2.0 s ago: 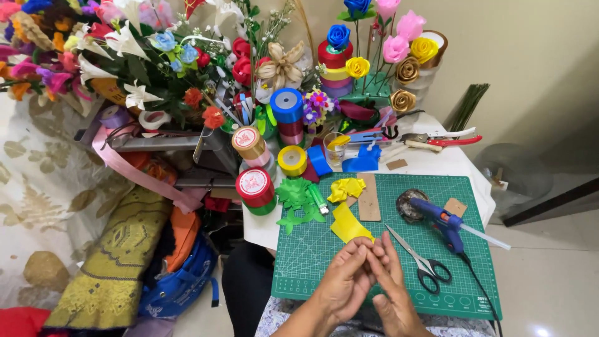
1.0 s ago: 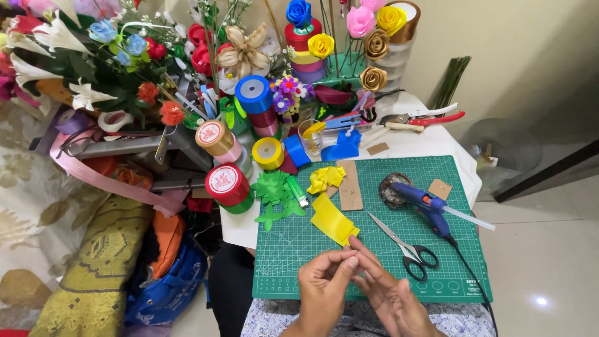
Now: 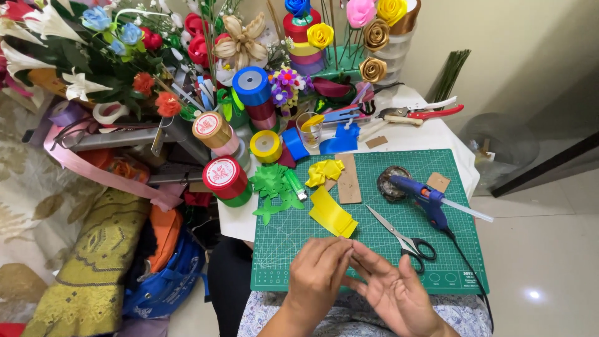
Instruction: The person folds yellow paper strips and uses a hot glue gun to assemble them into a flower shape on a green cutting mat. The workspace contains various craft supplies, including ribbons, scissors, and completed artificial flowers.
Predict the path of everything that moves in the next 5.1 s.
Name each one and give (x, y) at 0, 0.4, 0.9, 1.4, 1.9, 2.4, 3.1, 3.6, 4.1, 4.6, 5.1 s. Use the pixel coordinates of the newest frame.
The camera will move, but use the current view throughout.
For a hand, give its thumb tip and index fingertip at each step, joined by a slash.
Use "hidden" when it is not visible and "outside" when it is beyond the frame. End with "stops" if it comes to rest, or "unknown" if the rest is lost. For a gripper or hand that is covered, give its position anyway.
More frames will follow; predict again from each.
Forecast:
blue hot glue gun: (425, 197) (425, 197) (425, 197) (425, 197) (425, 197) (425, 197) (448, 214) (420, 269) (420, 266) (418, 266) (421, 261)
yellow ribbon strip: (331, 213) (331, 213) (331, 213) (333, 216) (341, 213) (341, 249) (341, 260) (347, 265) stops
left hand: (350, 250)/(348, 243) (345, 242)/(343, 251) (296, 225)/(296, 254) (335, 246)/(329, 225) (326, 235)/(316, 219) (337, 244)/(333, 240) (341, 256)/(336, 233) (348, 262)/(342, 239) stops
right hand: (404, 254)/(354, 244) (379, 271)/(347, 243) (398, 237)/(390, 256) (342, 216)/(341, 200) (357, 211)/(358, 193) (433, 236)/(457, 229) (439, 226)/(435, 214) (409, 280)/(413, 260) (409, 278)/(413, 263) (408, 278)/(412, 265) (413, 275)/(425, 255)

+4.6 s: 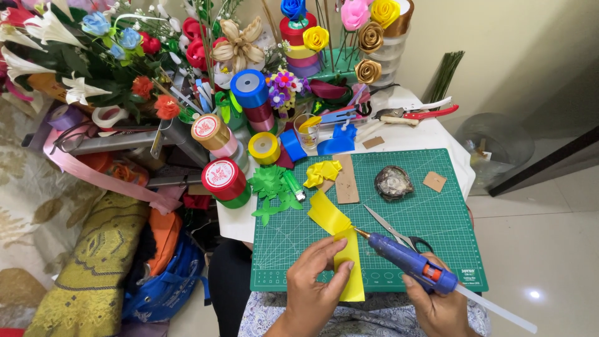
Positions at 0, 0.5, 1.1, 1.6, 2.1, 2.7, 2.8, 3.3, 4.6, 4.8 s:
blue hot glue gun: (416, 264) (419, 259) (406, 285) (405, 283) (402, 276) (423, 190) stops
yellow ribbon strip: (349, 265) (349, 263) (318, 238) (318, 238) (319, 238) (353, 260) (351, 261) (361, 276) (349, 247) (348, 246)
left hand: (349, 263)/(343, 240) (347, 263)/(341, 239) (325, 249)/(301, 222) (328, 252)/(304, 225) (327, 251)/(303, 224) (352, 265)/(349, 237) (351, 264)/(351, 239) (358, 280)/(365, 262) (349, 251)/(342, 268) (350, 253)/(352, 262)
right hand: (406, 277)/(410, 263) (411, 273)/(422, 253) (401, 297)/(407, 287) (402, 297)/(414, 282) (400, 293)/(414, 276) (419, 198)/(423, 192) (417, 203)/(424, 195) (398, 251)/(394, 228) (368, 270)/(370, 263) (369, 262)/(372, 260)

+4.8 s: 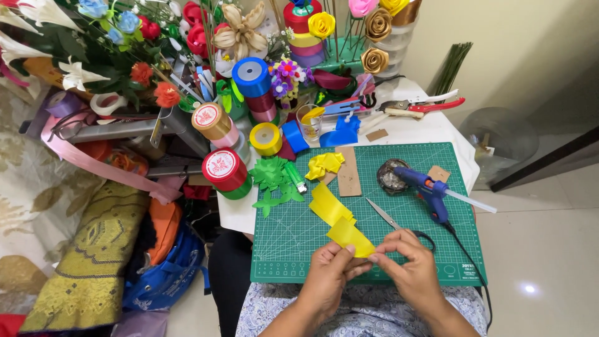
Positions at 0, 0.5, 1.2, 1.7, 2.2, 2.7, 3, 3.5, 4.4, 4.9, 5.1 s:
yellow ribbon strip: (351, 240) (351, 239) (356, 247) (359, 248) (366, 258) (363, 262) (358, 266) stops
left hand: (353, 246)/(355, 255) (354, 247)/(364, 244) (366, 254)/(356, 226) (360, 251)/(343, 218) (365, 270)/(368, 249) (357, 252)/(360, 230) (355, 252)/(357, 228) (353, 252)/(355, 227) (358, 254)/(343, 220) stops
right hand: (372, 255)/(375, 253) (370, 249)/(375, 252) (369, 254)/(368, 246) (367, 254)/(369, 256) (379, 242)/(374, 233) (380, 253)/(373, 236) (380, 262)/(369, 248) (380, 265)/(367, 253) (375, 267)/(370, 250) (374, 265)/(372, 254) (372, 264)/(370, 256)

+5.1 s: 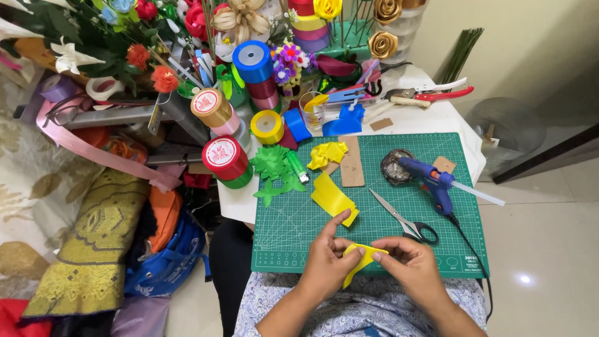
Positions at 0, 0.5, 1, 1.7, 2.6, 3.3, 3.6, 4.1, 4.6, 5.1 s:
blue hot glue gun: (433, 177) (433, 177) (433, 177) (433, 177) (433, 177) (410, 261) (403, 262) stops
yellow ribbon strip: (361, 258) (363, 259) (363, 258) (364, 245) (344, 221) (336, 216) (341, 218) stops
left hand: (362, 248)/(349, 211) (364, 250)/(345, 211) (363, 248)/(343, 210) (361, 243)/(334, 206) (341, 233)/(311, 197) (335, 228)/(300, 196) (340, 233)/(303, 197) (341, 233)/(305, 198) stops
right hand: (373, 255)/(372, 246) (372, 257)/(374, 240) (372, 257)/(374, 237) (365, 257)/(370, 237) (424, 189)/(434, 183) (398, 274)/(397, 261) (392, 275)/(391, 262) (390, 272)/(390, 261) stops

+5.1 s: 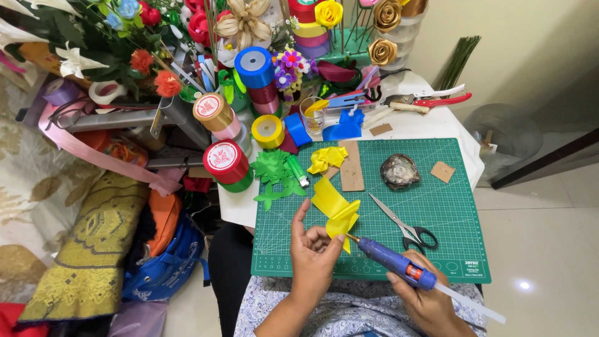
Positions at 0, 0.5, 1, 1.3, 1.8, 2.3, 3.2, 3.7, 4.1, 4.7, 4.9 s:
blue hot glue gun: (399, 266) (403, 263) (409, 258) (409, 256) (408, 255) (426, 221) (430, 182) stops
yellow ribbon strip: (343, 223) (341, 223) (344, 225) (346, 227) (346, 227) (343, 225) (346, 224) (351, 231) stops
left hand: (342, 237)/(307, 202) (340, 237)/(307, 201) (344, 240)/(312, 202) (346, 241)/(317, 204) (346, 241)/(318, 205) (342, 238)/(315, 205) (345, 236)/(324, 207) (351, 243)/(328, 211) (353, 243)/(325, 208) (357, 249)/(325, 207) (355, 248)/(323, 207)
right hand: (389, 274)/(391, 269) (392, 273)/(396, 266) (397, 269)/(399, 257) (397, 266)/(400, 259) (398, 264)/(401, 259) (415, 233)/(423, 234) (387, 260)/(393, 250) (358, 259)/(360, 249) (360, 247)/(361, 247) stops

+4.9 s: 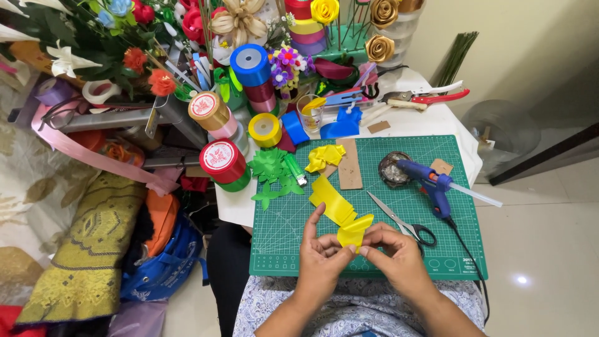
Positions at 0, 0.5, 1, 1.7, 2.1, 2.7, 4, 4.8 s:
yellow ribbon strip: (354, 232) (359, 234) (359, 237) (361, 261) (357, 267) (355, 265) (353, 255) (349, 229)
left hand: (355, 247)/(323, 207) (357, 250)/(323, 205) (356, 252)/(329, 210) (362, 252)/(345, 217) (358, 251)/(341, 216) (354, 250)/(336, 216) (355, 247)/(328, 210) (351, 244)/(320, 203)
right hand: (360, 249)/(360, 245) (362, 247)/(362, 246) (381, 234)/(376, 211) (370, 245)/(370, 227) (369, 252)/(371, 228) (370, 256)/(362, 242) (360, 249)/(361, 253) (367, 229)/(366, 230)

